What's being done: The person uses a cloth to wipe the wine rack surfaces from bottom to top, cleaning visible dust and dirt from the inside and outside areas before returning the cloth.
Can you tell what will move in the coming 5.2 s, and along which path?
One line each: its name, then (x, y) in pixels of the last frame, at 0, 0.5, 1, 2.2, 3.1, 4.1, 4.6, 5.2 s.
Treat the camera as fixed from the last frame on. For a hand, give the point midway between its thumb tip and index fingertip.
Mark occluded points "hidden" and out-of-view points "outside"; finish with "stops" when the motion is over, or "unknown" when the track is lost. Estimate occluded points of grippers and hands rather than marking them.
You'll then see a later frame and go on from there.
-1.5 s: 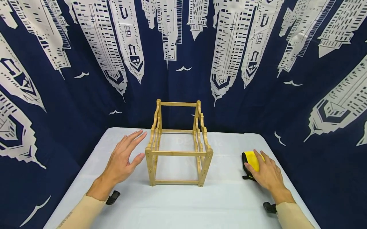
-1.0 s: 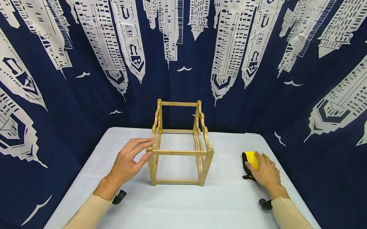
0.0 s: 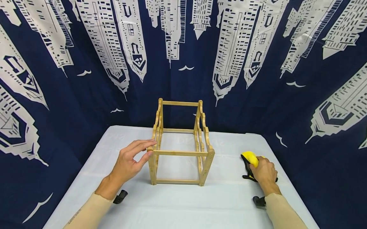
yellow and black cloth: (253, 163) (249, 161) (243, 156) (206, 156) (164, 153) (190, 154) (197, 154) (168, 153)
right hand: (258, 162) (254, 158) (248, 151) (213, 154) (165, 155) (192, 156) (199, 157) (169, 157)

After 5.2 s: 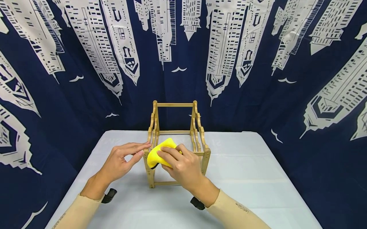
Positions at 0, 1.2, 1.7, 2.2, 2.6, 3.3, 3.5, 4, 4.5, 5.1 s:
yellow and black cloth: (162, 154) (157, 172) (164, 184) (184, 183) (189, 183) (171, 184) (162, 185) (172, 184) (206, 174) (213, 162)
left hand: (150, 150) (150, 149) (150, 149) (150, 150) (150, 150) (150, 149) (150, 149) (150, 148) (160, 150) (199, 150)
right hand: (164, 158) (160, 175) (166, 183) (189, 183) (192, 185) (173, 183) (164, 183) (173, 182) (211, 170) (217, 156)

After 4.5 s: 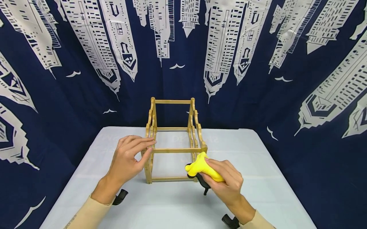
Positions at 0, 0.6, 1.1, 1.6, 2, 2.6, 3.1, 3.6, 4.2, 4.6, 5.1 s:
yellow and black cloth: (202, 170) (210, 158) (210, 158) (205, 162) (195, 164) (193, 184) (192, 189) (192, 180) (198, 165) (208, 165) (218, 162)
left hand: (158, 147) (196, 147) (202, 148) (189, 152) (188, 153) (186, 152) (186, 152) (186, 152) (187, 151) (194, 150) (195, 153)
right hand: (208, 167) (214, 153) (212, 152) (207, 156) (197, 160) (195, 182) (194, 186) (195, 176) (199, 161) (211, 160) (221, 156)

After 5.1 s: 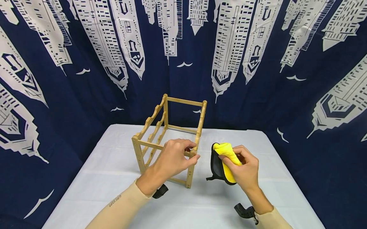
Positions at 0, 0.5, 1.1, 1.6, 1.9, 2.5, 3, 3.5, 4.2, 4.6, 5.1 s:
wooden wine rack: (173, 139) (173, 138) (181, 137) (193, 137) stops
yellow and black cloth: (225, 162) (225, 162) (223, 162) (220, 165) (212, 169) (175, 175) (162, 180) (165, 182) (182, 180) (195, 179) (212, 179)
left hand: (201, 152) (189, 153) (171, 149) (166, 141) stops
right hand: (228, 156) (228, 156) (226, 156) (223, 159) (214, 165) (178, 172) (164, 176) (167, 176) (184, 174) (197, 174) (214, 174)

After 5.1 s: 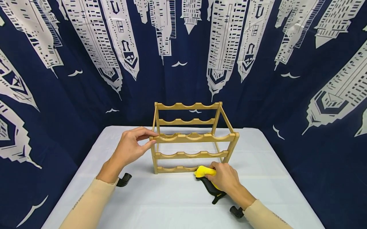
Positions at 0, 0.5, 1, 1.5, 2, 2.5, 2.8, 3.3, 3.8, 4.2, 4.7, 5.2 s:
yellow and black cloth: (209, 179) (221, 177) (225, 174) (216, 175) (212, 176) (209, 175) (199, 176) (190, 176) (182, 175) (172, 178) (164, 178) (166, 179)
right hand: (211, 173) (224, 170) (226, 166) (219, 166) (210, 165) (206, 164) (198, 166) (188, 165) (181, 166) (172, 169) (163, 166) (165, 165)

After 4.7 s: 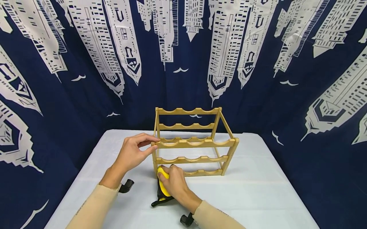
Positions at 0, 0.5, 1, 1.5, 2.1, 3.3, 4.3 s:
yellow and black cloth: (165, 183) (167, 183) (169, 182) (172, 181) (162, 173) (164, 172) (168, 173)
right hand: (164, 170) (166, 169) (168, 170) (171, 169) (161, 167) (166, 166) (170, 167)

